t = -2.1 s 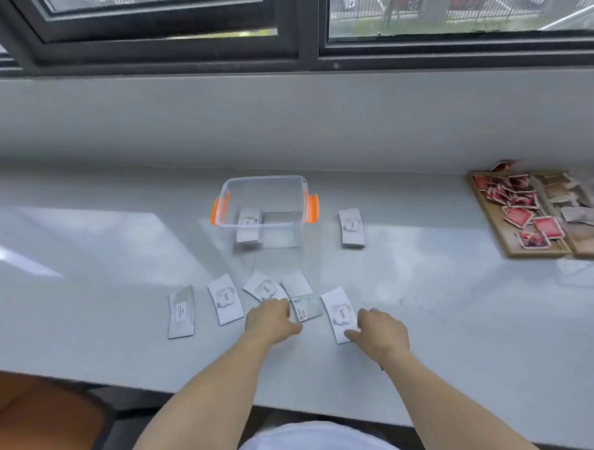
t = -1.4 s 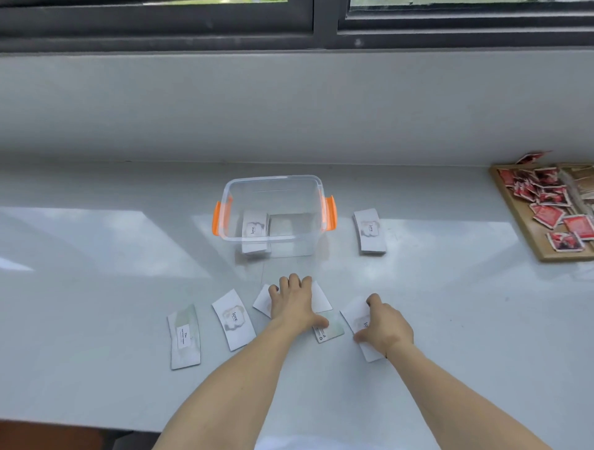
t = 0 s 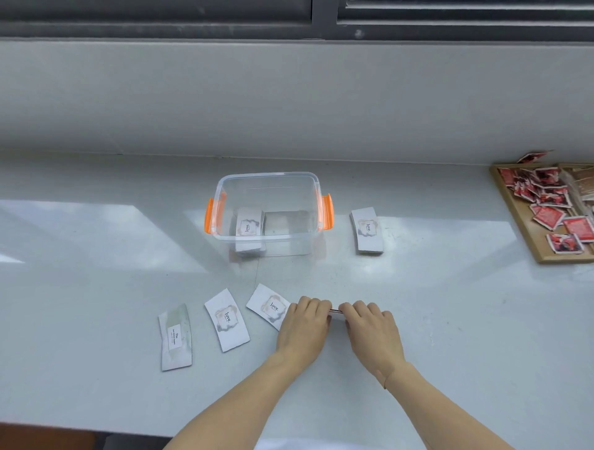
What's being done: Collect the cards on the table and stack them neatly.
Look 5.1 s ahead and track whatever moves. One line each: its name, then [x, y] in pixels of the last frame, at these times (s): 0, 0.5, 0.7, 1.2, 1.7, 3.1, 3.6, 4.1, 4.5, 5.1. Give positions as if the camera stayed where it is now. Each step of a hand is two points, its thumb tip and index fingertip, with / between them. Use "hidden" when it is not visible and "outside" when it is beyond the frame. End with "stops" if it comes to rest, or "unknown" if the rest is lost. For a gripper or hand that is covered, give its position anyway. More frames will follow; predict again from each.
white printed card: [272, 307] [278, 311] [274, 307] [316, 307] hidden hidden hidden hidden hidden hidden
white printed card: [227, 319] [227, 319] [227, 319] [227, 319] [227, 319] [263, 301] hidden hidden hidden hidden
left hand: [325, 324]/[327, 318] [269, 313]/[279, 286] [265, 310]/[266, 287] [290, 308]/[311, 297] [333, 337]/[347, 315] [247, 295]/[257, 287] [324, 319]/[339, 308] [336, 331]/[345, 316] [311, 330]/[322, 309] [160, 340]/[195, 319]
right hand: [361, 334]/[350, 323] [342, 322]/[345, 317] [347, 323]/[347, 323] [339, 327]/[348, 288] [339, 327]/[345, 301] [334, 326]/[341, 298] [332, 331]/[343, 292] [344, 334]/[345, 296] [339, 329]/[335, 307] [339, 325]/[337, 309]

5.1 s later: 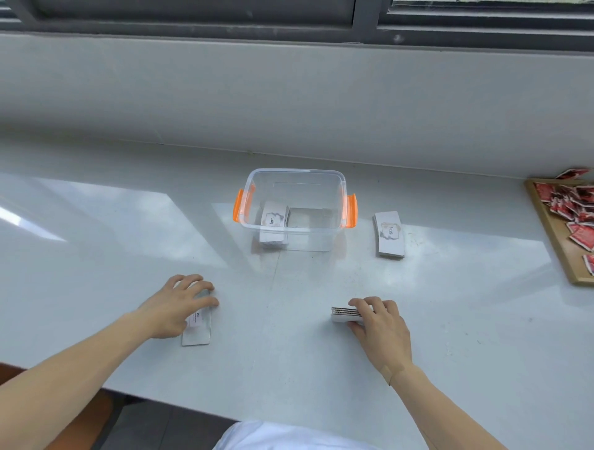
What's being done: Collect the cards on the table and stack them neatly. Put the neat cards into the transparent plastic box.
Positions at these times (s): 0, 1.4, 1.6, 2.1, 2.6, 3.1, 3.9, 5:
white printed card: [349, 315] [350, 318] [355, 319] [356, 315] [351, 320] [351, 323] [373, 285] [388, 230]
left hand: [183, 317]/[216, 301] [336, 324]/[356, 312] [344, 326]/[359, 313] [343, 320]/[343, 311] [335, 325]/[336, 314] [335, 327]/[337, 315] [366, 291]/[362, 282] [382, 230]/[382, 230]
right hand: [353, 322]/[353, 307] [348, 332]/[359, 292] [357, 331]/[357, 295] [366, 325]/[375, 318] [360, 335]/[371, 327] [355, 339]/[367, 325] [380, 284]/[388, 283] [393, 229]/[411, 228]

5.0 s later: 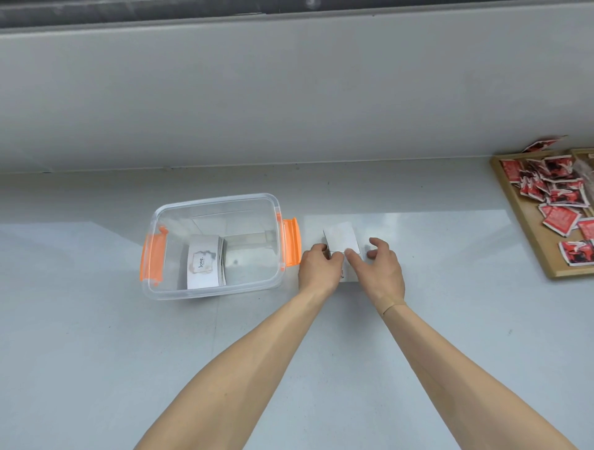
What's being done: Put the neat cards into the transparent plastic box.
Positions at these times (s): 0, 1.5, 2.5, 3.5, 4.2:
white printed card: [343, 251] [296, 383] [289, 376] [298, 379] [320, 380]
left hand: [336, 253]/[336, 253] [283, 394]/[286, 368] [224, 377]/[226, 341] [297, 402]/[305, 356] [298, 397]/[304, 360]
right hand: [348, 250]/[371, 241] [319, 390]/[296, 368] [304, 400]/[308, 381] [305, 399]/[309, 376] [365, 405]/[379, 359]

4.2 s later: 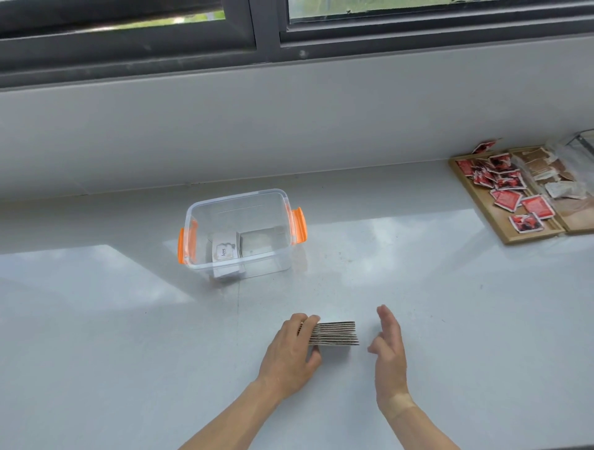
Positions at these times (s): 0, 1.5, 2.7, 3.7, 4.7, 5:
white printed card: [331, 333] [315, 334] [312, 347] [314, 334] [298, 336] [263, 298]
left hand: [314, 349]/[316, 319] [299, 350]/[300, 328] [298, 360]/[304, 338] [318, 359]/[302, 306] [290, 342]/[287, 320] [252, 303]/[253, 286]
right hand: [369, 344]/[377, 308] [321, 350]/[319, 329] [324, 369]/[318, 342] [304, 349]/[304, 325] [299, 337]/[298, 322] [279, 278]/[269, 277]

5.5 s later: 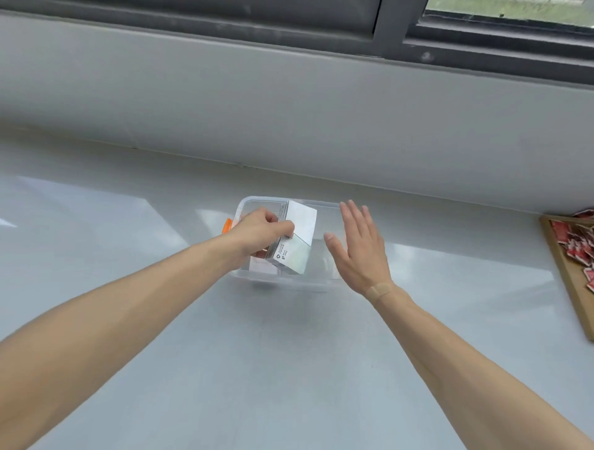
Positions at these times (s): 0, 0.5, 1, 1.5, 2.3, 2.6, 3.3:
white printed card: [294, 237] [304, 253] [309, 258] [313, 262] [316, 261] [316, 261] [318, 268]
left hand: [291, 233]/[283, 228] [312, 251]/[305, 252] [313, 259]/[311, 258] [309, 255]/[308, 256] [310, 259]/[309, 261] [309, 259]/[308, 263] [311, 253]/[301, 258]

